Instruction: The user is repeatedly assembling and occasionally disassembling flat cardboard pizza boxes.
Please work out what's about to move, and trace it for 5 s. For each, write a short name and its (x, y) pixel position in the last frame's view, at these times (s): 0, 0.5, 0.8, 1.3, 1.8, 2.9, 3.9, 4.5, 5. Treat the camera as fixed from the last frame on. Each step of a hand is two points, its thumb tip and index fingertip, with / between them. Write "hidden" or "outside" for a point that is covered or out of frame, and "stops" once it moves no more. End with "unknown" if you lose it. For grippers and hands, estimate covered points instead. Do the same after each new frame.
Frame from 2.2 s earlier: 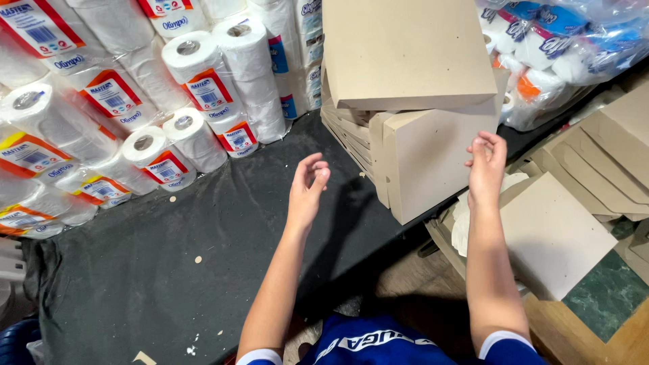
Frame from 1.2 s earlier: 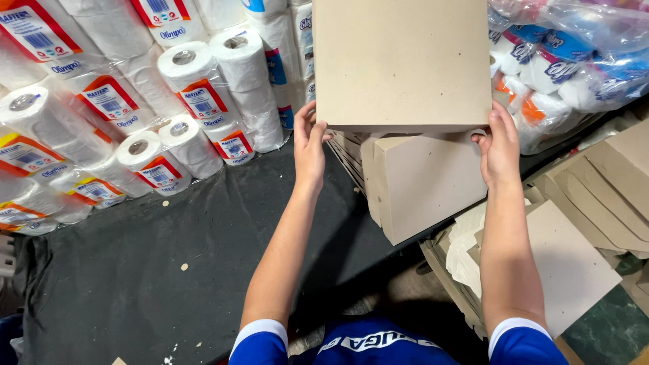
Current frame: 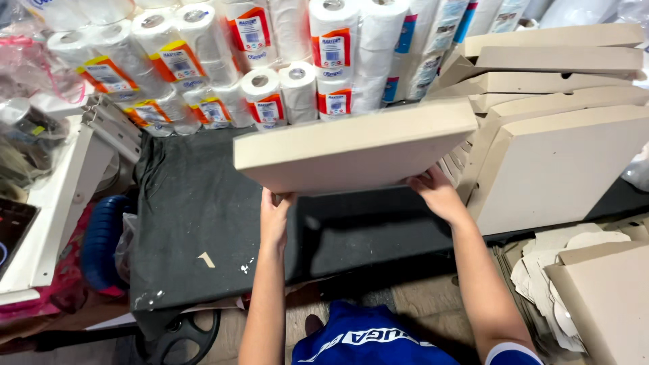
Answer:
brown cardboard pizza box: (355, 157) (322, 193) (319, 207) (298, 203) (297, 204) (298, 203) (265, 208) (294, 199) (298, 200)
left hand: (296, 193)/(272, 170) (274, 228)/(253, 205) (255, 253)/(259, 236) (335, 256)/(335, 242) (352, 241)/(348, 247) (318, 259)/(317, 249) (262, 277)/(252, 285) (323, 271)/(330, 260) (332, 260)/(334, 256)
right hand: (409, 181)/(417, 153) (381, 217)/(390, 169) (374, 250)/(375, 206) (354, 244)/(358, 218) (356, 241)/(365, 219) (369, 238)/(366, 222) (321, 234)/(317, 232) (329, 253)/(328, 244) (339, 257)/(346, 239)

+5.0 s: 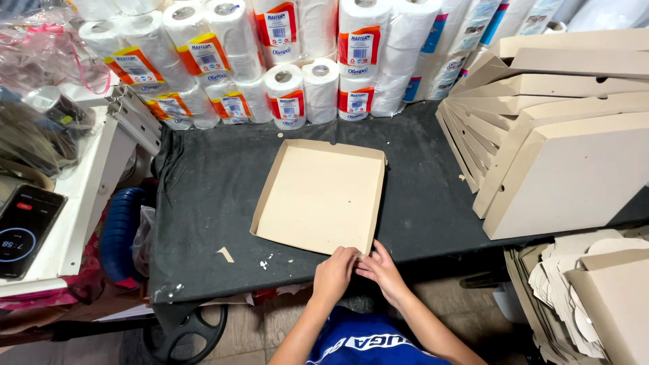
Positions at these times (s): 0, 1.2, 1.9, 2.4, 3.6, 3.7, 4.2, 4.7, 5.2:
brown cardboard pizza box: (321, 198) (335, 202) (329, 195) (347, 194) (346, 207) (346, 207) (349, 206) (353, 204) (332, 184)
left hand: (355, 259)/(356, 255) (342, 285)/(351, 271) (348, 261)/(348, 264) (309, 245)/(305, 245) (358, 280)/(361, 278) (360, 277)/(363, 276) (374, 293)/(368, 266) (342, 263)/(361, 248) (291, 262)/(296, 268)
right hand: (362, 255)/(367, 238) (350, 261)/(358, 244) (362, 251)/(376, 225) (407, 222)/(408, 211) (384, 248)/(375, 243) (383, 248)/(376, 243) (394, 249)/(387, 242) (392, 243)/(383, 229) (371, 240)/(365, 225)

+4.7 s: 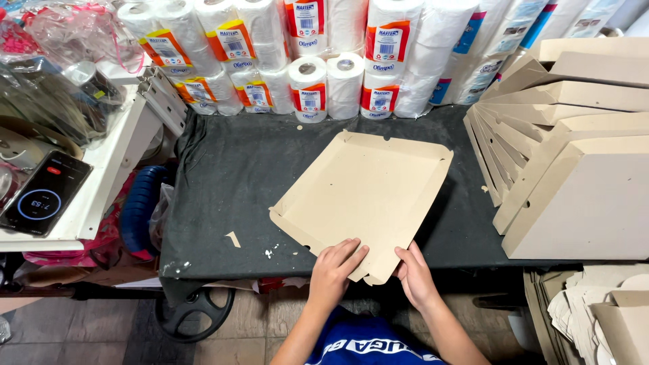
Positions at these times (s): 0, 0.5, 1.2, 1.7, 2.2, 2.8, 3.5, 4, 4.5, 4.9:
brown cardboard pizza box: (362, 203) (343, 181) (281, 178) (270, 209) (249, 182) (246, 192) (244, 193) (242, 188) stops
left hand: (344, 261)/(365, 249) (293, 254)/(297, 260) (230, 268)/(231, 256) (222, 269)/(208, 268) (198, 235)/(180, 234) (195, 239)/(172, 242) (194, 249)/(195, 241) (271, 256)/(275, 245) (356, 262)/(363, 251) (444, 249)/(451, 232)
right hand: (398, 248)/(392, 232) (377, 242)/(373, 226) (349, 238)/(349, 221) (326, 229)/(329, 210) (299, 196)/(311, 176) (294, 226)/(303, 206) (306, 239)/(302, 233) (319, 248)/(316, 239) (380, 261)/(382, 251) (476, 262)/(485, 255)

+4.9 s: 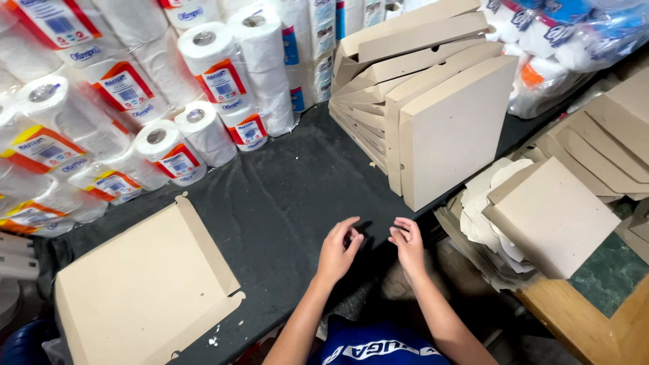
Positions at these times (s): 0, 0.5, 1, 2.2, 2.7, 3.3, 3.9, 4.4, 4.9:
brown cardboard pizza box: (456, 132) (449, 134) (444, 140) (298, 241) (283, 228) (283, 230) (288, 229) (283, 228) (263, 233)
left hand: (361, 237)/(359, 220) (413, 138)/(404, 101) (420, 155)/(407, 149) (225, 283)/(176, 260) (251, 318)/(240, 293) (334, 273)/(334, 276) (322, 288)/(315, 276) (264, 301)/(264, 303) (310, 312)/(289, 285)
right hand: (392, 229)/(396, 219) (430, 211)/(433, 205) (424, 216)/(434, 204) (340, 235)/(348, 202) (343, 271)/(331, 229) (343, 265)/(350, 237) (359, 253)/(356, 246) (354, 247)/(354, 241) (316, 268)/(314, 252)

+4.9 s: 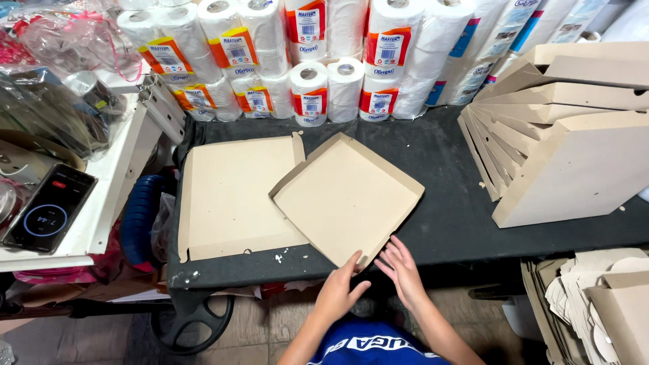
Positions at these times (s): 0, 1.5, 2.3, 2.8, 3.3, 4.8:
brown cardboard pizza box: (347, 199) (370, 200) (393, 194) (395, 197) (398, 202) (358, 203)
left hand: (370, 284)/(361, 251) (335, 254)/(335, 250) (366, 271)/(384, 265) (374, 268)/(383, 267) (380, 277)/(382, 262) (344, 252)/(344, 252)
right hand: (390, 250)/(391, 236) (441, 240)/(434, 238) (384, 262)/(381, 251) (390, 266)/(388, 259) (410, 272)/(405, 255) (407, 282)/(390, 269)

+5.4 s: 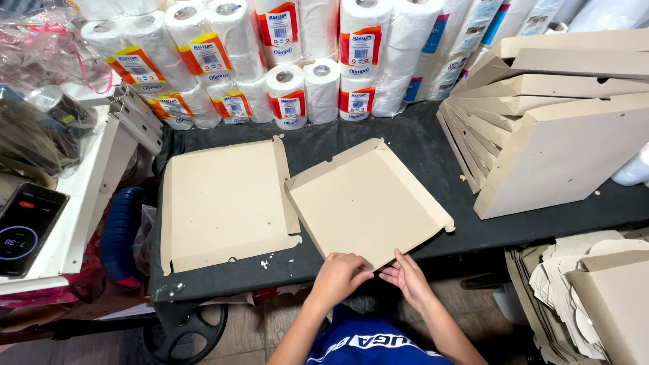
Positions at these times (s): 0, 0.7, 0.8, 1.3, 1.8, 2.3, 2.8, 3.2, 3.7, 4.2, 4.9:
brown cardboard pizza box: (367, 206) (370, 208) (370, 211) (370, 214) (355, 218) (280, 182) (252, 221) (232, 211) (222, 205) (223, 204) (229, 207)
left hand: (374, 275)/(368, 269) (347, 273)/(353, 277) (362, 287)/(355, 278) (335, 273)/(350, 260) (284, 268)/(289, 260) (208, 274)/(219, 263) (207, 271)/(184, 273) (194, 268)/(172, 272) (188, 264)/(158, 266) (187, 262)/(162, 266) (317, 223)/(308, 206)
right hand: (396, 251)/(388, 249) (403, 245)/(397, 241) (407, 248)/(400, 243) (416, 240)/(405, 232) (345, 261)/(339, 251) (325, 251)/(331, 223) (320, 242)/(332, 219) (303, 227)/(318, 204) (280, 231)/(286, 210) (294, 233)/(294, 220) (398, 228)/(394, 220)

